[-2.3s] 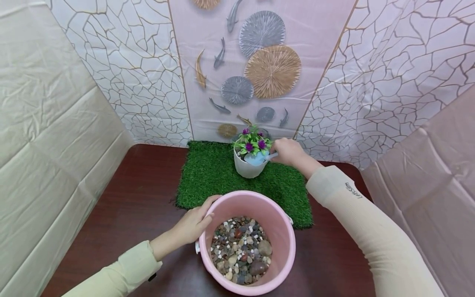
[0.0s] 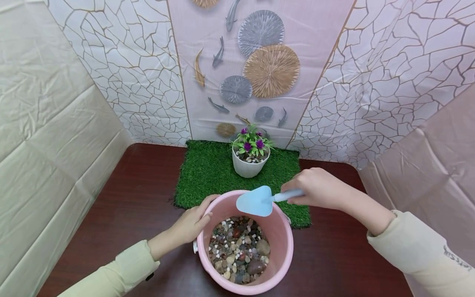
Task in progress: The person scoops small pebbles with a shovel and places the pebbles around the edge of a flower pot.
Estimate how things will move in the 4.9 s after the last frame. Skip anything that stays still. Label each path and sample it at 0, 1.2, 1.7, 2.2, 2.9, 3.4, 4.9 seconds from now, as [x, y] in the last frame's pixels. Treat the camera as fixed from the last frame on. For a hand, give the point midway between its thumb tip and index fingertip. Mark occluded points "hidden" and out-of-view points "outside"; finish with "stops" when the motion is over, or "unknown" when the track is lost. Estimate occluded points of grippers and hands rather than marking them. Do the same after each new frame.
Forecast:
light blue plastic shovel: [262, 200] [252, 233] [247, 240] [237, 244] stops
right hand: [290, 198] [274, 230] [267, 232] [258, 233] [258, 237] [253, 235] [255, 234]

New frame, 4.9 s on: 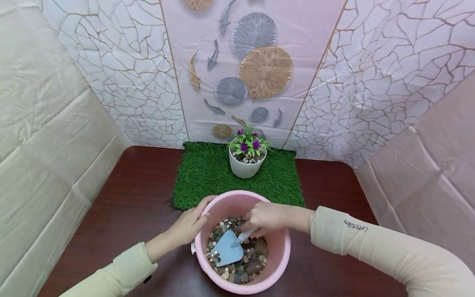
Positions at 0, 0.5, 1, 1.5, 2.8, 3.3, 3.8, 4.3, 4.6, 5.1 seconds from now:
light blue plastic shovel: [232, 246] [230, 242] [229, 236] [233, 230] [250, 210] [258, 196] [265, 182] [270, 173] [271, 170] [268, 166]
scoop of small pebbles: [215, 257] [213, 254] [210, 246] [213, 240] [229, 216] [237, 199] [243, 182] [249, 172] [251, 168] [250, 163]
right hand: [252, 234] [253, 229] [254, 224] [257, 220] [276, 203] [286, 192] [292, 180] [294, 172] [293, 170] [288, 166]

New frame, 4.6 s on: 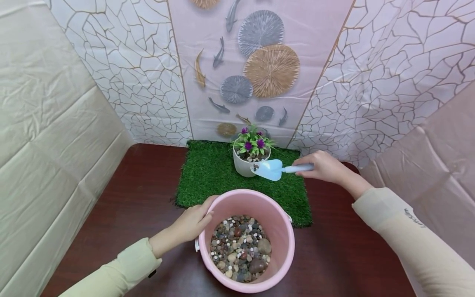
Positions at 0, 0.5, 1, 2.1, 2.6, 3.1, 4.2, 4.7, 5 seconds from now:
light blue plastic shovel: [275, 170] [272, 166] [269, 160] [265, 157] [266, 155] [268, 155] [260, 172] [260, 200] [259, 210]
scoop of small pebbles: [255, 167] [254, 163] [252, 157] hidden hidden hidden hidden hidden hidden
right hand: [298, 169] [293, 166] [289, 161] [281, 158] [283, 156] [287, 157] [290, 170] [286, 196] [284, 208]

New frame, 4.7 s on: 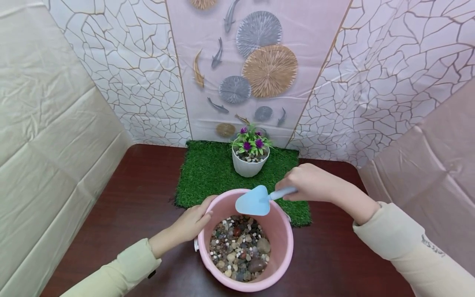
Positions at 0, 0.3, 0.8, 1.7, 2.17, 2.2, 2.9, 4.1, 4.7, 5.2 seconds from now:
light blue plastic shovel: [259, 200] [257, 210] [257, 220] [256, 224] [257, 228] [257, 228] [241, 220] [240, 223] [239, 224] [236, 227]
right hand: [285, 195] [282, 208] [281, 216] [263, 215] [259, 217] [259, 216] [259, 212] [262, 211] [261, 215] [256, 222]

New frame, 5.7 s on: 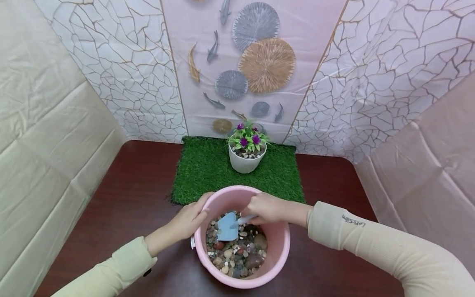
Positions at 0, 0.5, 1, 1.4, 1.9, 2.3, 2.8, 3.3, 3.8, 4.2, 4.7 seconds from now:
light blue plastic shovel: [231, 226] [230, 227] [231, 227] [238, 225] [248, 214] [258, 201] [263, 181] [260, 166] [262, 164] [269, 162] [277, 160]
scoop of small pebbles: hidden [212, 233] [212, 232] [218, 228] [227, 216] [236, 202] [243, 179] [242, 162] [245, 159] [252, 157] [262, 154]
right hand: [252, 220] [251, 220] [256, 219] [263, 217] [275, 208] [284, 197] [291, 179] [282, 165] [282, 165] [288, 164] [297, 162]

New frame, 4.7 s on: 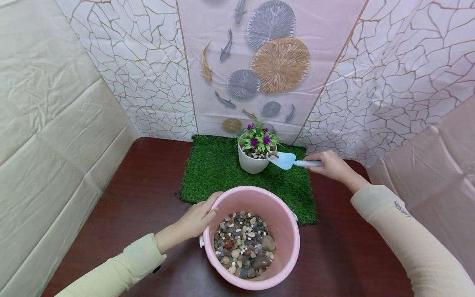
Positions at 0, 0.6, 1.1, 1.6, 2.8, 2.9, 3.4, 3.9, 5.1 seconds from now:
light blue plastic shovel: [288, 162] [287, 152] [282, 148] [280, 141] [281, 137] [283, 138] [292, 146] [292, 148] [259, 208]
right hand: [309, 164] [305, 155] [298, 150] [293, 142] [298, 140] [299, 140] [310, 147] [314, 150] [285, 204]

